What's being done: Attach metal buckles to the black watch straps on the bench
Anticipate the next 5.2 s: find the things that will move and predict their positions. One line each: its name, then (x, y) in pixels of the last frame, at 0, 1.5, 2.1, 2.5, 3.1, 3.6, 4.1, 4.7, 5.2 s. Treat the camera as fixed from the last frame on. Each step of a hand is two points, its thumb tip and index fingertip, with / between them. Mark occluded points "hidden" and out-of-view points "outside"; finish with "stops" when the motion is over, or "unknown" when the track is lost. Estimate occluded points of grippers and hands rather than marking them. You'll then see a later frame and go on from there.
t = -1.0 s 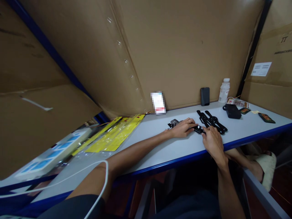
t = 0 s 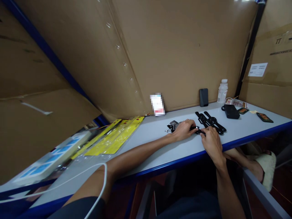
black watch with strap: (198, 130) (197, 130) (197, 130) (197, 130) (198, 131) (198, 131) (199, 126) (220, 119) (217, 119)
left hand: (197, 129)/(195, 127) (195, 133)/(195, 129) (195, 133)/(195, 130) (195, 133)/(194, 131) (190, 128)/(194, 130) (187, 128)/(194, 126) (184, 125)/(191, 112) (187, 128)/(193, 127) (170, 114)/(173, 113)
right hand: (202, 133)/(201, 131) (203, 133)/(200, 131) (203, 134)/(200, 132) (203, 133)/(200, 131) (206, 134)/(201, 131) (206, 136)/(205, 133) (205, 130)/(205, 129) (225, 123)/(225, 121) (206, 127)/(204, 125)

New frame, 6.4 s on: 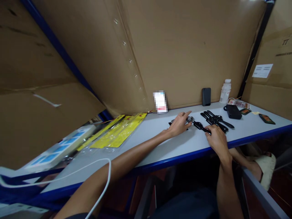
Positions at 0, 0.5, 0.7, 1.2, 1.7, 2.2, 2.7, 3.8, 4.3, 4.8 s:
small square metal buckle piece: (190, 119) (202, 123) (201, 123) (200, 124) (200, 124) (200, 124) (199, 124) (197, 121) (187, 112) hidden
left hand: (191, 123)/(193, 112) (202, 126)/(205, 121) (201, 126)/(203, 121) (202, 125)/(202, 122) (202, 125)/(203, 123) (201, 125)/(202, 122) (184, 116)/(186, 114) (196, 118)/(197, 120) (188, 114)/(191, 113) (173, 120)/(174, 119)

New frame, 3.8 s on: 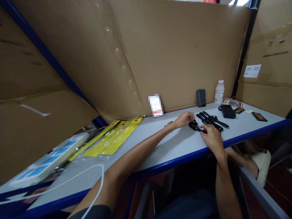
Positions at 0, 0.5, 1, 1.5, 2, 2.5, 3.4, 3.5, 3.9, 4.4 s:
small square metal buckle piece: (193, 122) (182, 114) hidden hidden hidden hidden hidden hidden hidden hidden
left hand: (191, 120)/(193, 122) (184, 115)/(187, 114) (169, 123)/(170, 122) (178, 128)/(179, 126) (176, 126)/(179, 128) (182, 122)/(181, 123) (191, 124)/(195, 125) (191, 124)/(195, 125) (193, 124)/(196, 123) (195, 123)/(195, 124)

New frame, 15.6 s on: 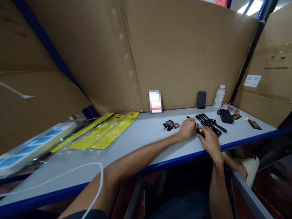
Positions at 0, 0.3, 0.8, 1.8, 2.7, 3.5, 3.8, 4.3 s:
black watch with strap: (214, 122) (214, 122) (214, 122) (214, 122) (214, 122) (212, 123) (201, 124) (200, 124)
black watch with strap: (198, 129) (198, 129) (198, 130) (198, 129) (197, 127) (192, 130) (190, 132) (189, 133)
bunch of black watches: (206, 122) (206, 122) (206, 122) (206, 122) (206, 122) (204, 125) (196, 125) (194, 128)
left hand: (197, 125)/(195, 126) (196, 126)/(196, 126) (195, 126)/(197, 126) (195, 126)/(197, 126) (191, 123)/(196, 123) (197, 127)/(197, 130) (194, 126)/(196, 131) (195, 126)/(196, 128)
right hand: (200, 134)/(197, 129) (200, 134)/(197, 128) (200, 134)/(198, 128) (200, 134)/(198, 129) (204, 131)/(205, 128) (207, 133)/(203, 128) (201, 135)/(197, 131) (195, 139)/(194, 137)

